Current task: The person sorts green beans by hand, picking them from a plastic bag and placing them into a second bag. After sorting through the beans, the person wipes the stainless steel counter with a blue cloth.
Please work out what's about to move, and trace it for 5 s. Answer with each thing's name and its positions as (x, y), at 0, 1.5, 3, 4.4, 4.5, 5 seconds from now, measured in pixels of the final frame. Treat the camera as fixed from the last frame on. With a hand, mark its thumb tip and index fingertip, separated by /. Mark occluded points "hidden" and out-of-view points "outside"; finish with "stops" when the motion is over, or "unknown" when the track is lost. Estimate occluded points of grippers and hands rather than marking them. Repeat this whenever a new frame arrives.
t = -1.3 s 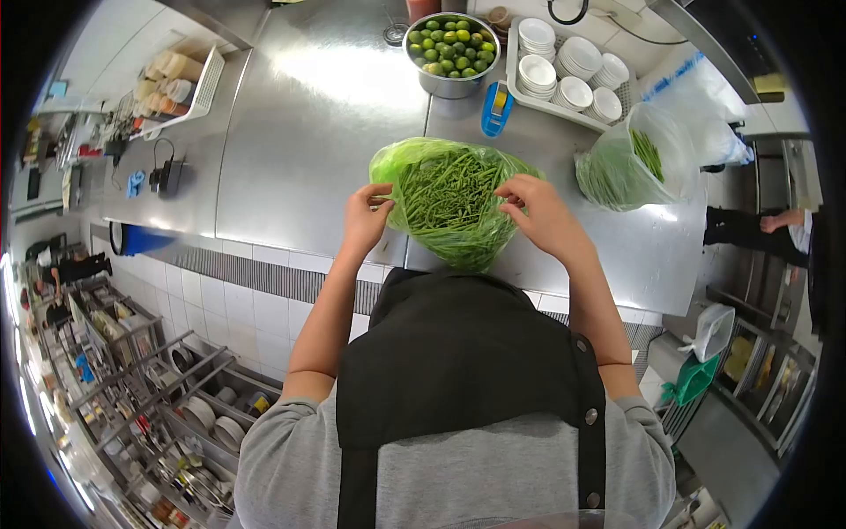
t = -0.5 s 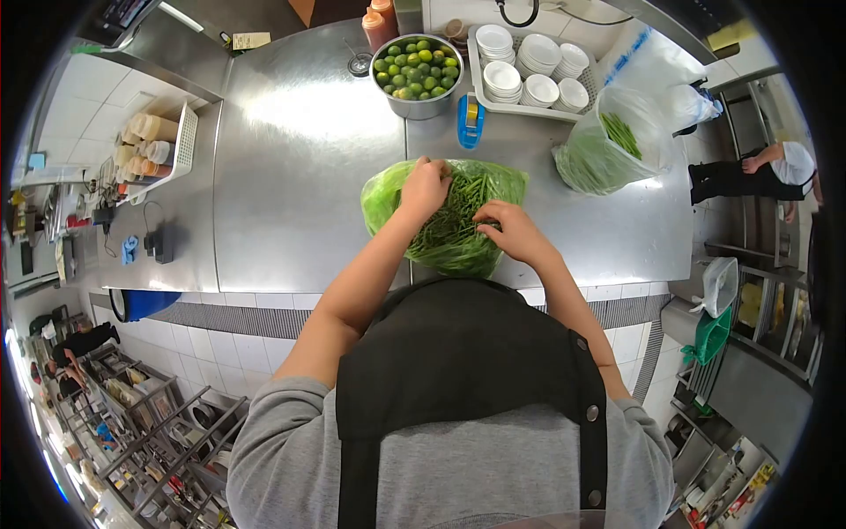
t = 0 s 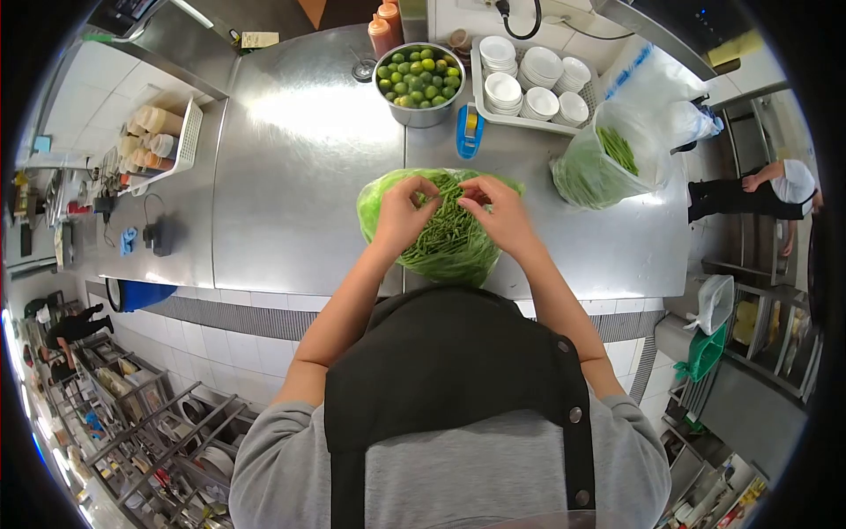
bunch of green beans: (423, 198) (400, 167) (440, 192) (403, 187) (409, 186) (402, 189)
left hand: (439, 202)/(434, 193) (408, 163)/(402, 154) (458, 194)/(457, 186) (414, 187)/(414, 185) (414, 190)/(411, 184) (408, 192)/(401, 185)
right hand: (463, 201)/(464, 187) (446, 209)/(452, 214) (466, 186)/(468, 186) (460, 235)/(452, 233) (466, 238)/(459, 235) (467, 222)/(464, 216)

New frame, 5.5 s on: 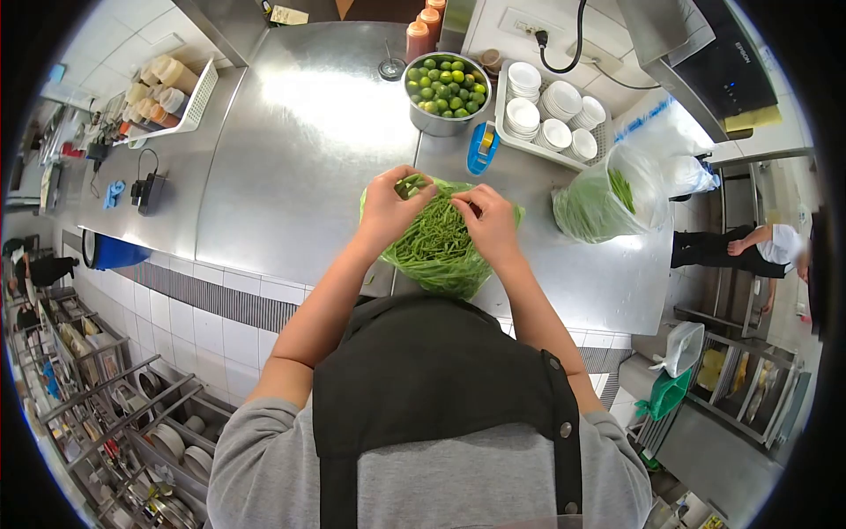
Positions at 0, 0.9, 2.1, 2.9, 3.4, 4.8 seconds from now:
bunch of green beans: (411, 185) hidden (404, 238) (439, 216) (408, 179) (394, 201)
left hand: (430, 188)/(426, 185) (406, 238)/(391, 233) (418, 261)/(410, 255) (452, 209)/(452, 226) (413, 162)/(421, 176) (393, 175)/(401, 183)
right hand: (457, 204)/(456, 198) (457, 248)/(459, 241) (453, 226)/(448, 223) (478, 210)/(482, 212) (448, 217)/(447, 205) (448, 211)/(449, 214)

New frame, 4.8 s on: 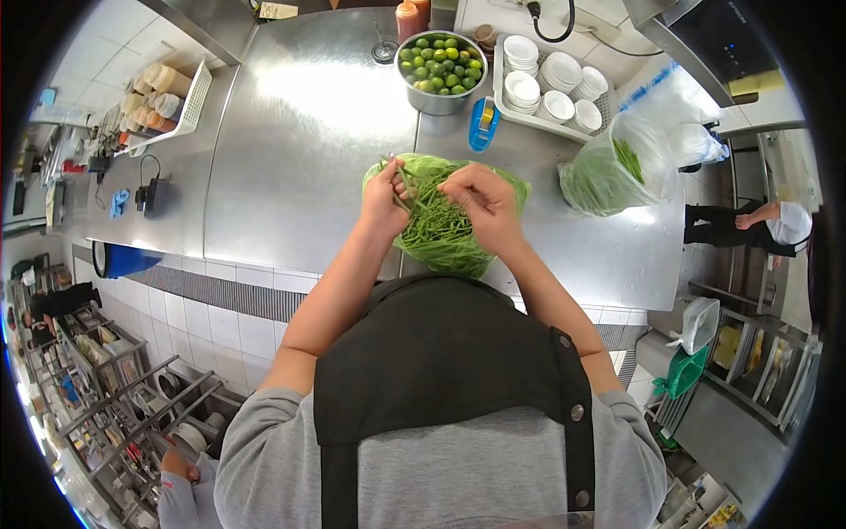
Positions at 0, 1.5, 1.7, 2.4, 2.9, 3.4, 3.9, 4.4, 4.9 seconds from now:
bunch of green beans: (394, 183) (391, 168) (380, 164) (410, 176) (431, 185) (378, 159) (376, 165) (421, 183) (440, 183)
left hand: (391, 156)/(400, 164) (421, 153)/(418, 159) (396, 147)/(395, 153) (434, 188)/(427, 181) (444, 193)/(434, 184) (410, 145)/(405, 148) (394, 147)/(392, 152) (435, 191)/(425, 188) (453, 188)/(447, 179)
right hand: (446, 188)/(448, 192) (449, 201)/(447, 201) (483, 171)/(484, 170) (462, 202)/(463, 196) (465, 177)/(466, 179) (432, 233)/(431, 220) (438, 209)/(438, 213) (465, 227)/(462, 223) (465, 189)/(466, 184)

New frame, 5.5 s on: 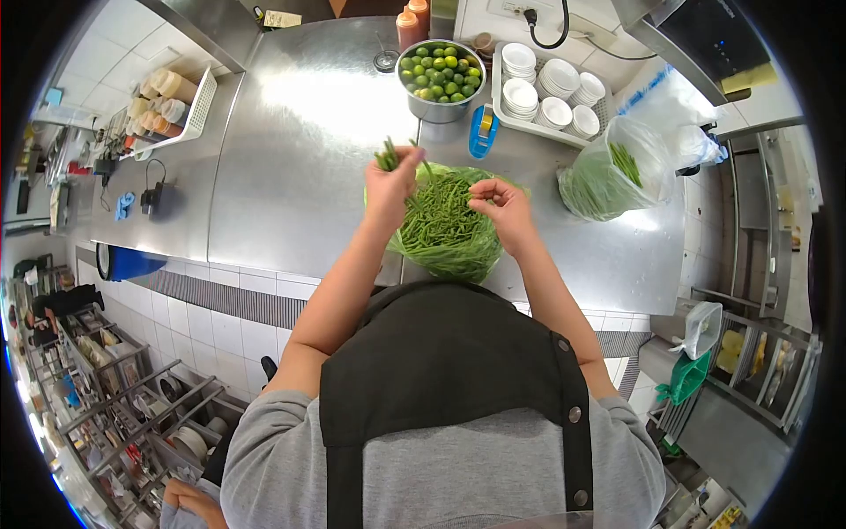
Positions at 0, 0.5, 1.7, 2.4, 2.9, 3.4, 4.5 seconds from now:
bunch of green beans: (391, 164) (381, 169) (402, 201) (421, 208) (429, 194) (429, 190) (390, 179)
left hand: (423, 153)/(420, 157) (400, 150)/(397, 156) (426, 215)/(418, 212) (443, 231)/(435, 223) (449, 203)/(442, 201) (459, 201)/(455, 199) (396, 153)/(405, 155)
right hand: (470, 197)/(472, 189) (442, 195)/(443, 193) (470, 222)/(466, 214) (467, 187)/(467, 189) (457, 190)/(456, 193) (470, 188)/(460, 192) (443, 204)/(448, 204)

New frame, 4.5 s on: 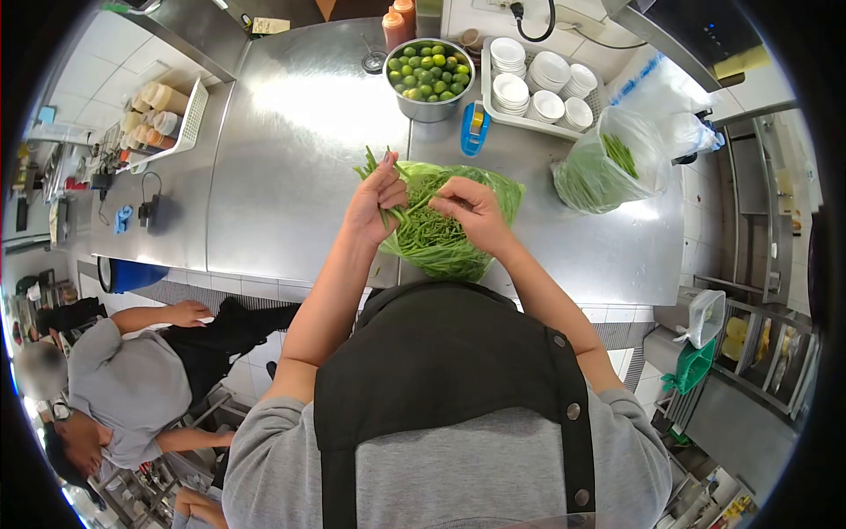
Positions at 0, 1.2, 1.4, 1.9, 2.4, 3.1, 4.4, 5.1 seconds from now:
bunch of green beans: (381, 183) (401, 202) (413, 200) (403, 184) (385, 181) (402, 208) (386, 182) (372, 178)
left hand: (385, 156)/(394, 158) (413, 212)/(407, 206) (428, 214)/(422, 206) (424, 181)/(426, 193) (397, 170)/(401, 182) (427, 225)/(419, 221) (416, 179)/(406, 183) (379, 160)/(379, 169)
right hand: (435, 205)/(439, 205) (453, 190)/(454, 197) (453, 183)/(452, 189) (461, 195)/(457, 187) (426, 215)/(426, 218) (455, 215)/(454, 209) (451, 200)/(454, 212) (430, 245)/(445, 251)

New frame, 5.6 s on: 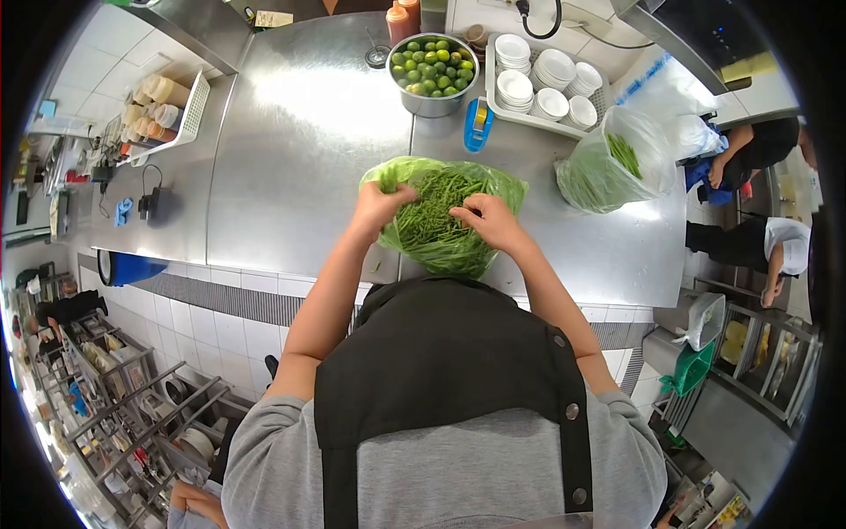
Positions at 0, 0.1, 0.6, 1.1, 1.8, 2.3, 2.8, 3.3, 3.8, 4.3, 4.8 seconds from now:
bunch of green beans: (387, 185) (398, 198) (403, 208) (408, 206) (431, 204) (416, 202) (415, 200) (404, 181) (383, 181) (397, 214) (387, 210)
left hand: (408, 194)/(406, 197) (401, 206)/(396, 205) (405, 221)/(393, 217) (413, 216)/(405, 208) (446, 221)/(438, 215) (445, 216)/(435, 213) (445, 213)/(436, 209) (435, 191)/(430, 191) (397, 164)/(395, 171) (406, 225)/(394, 222) (402, 228)/(393, 219)
right hand: (452, 212)/(472, 223) (454, 214)/(471, 224) (455, 215)/(467, 223) (458, 212)/(470, 218) (452, 210)/(457, 196) (452, 191)/(445, 198) (451, 193)/(451, 197) (466, 182)/(467, 198) (440, 194)/(440, 193) (450, 229)/(447, 226) (452, 221)/(452, 217)

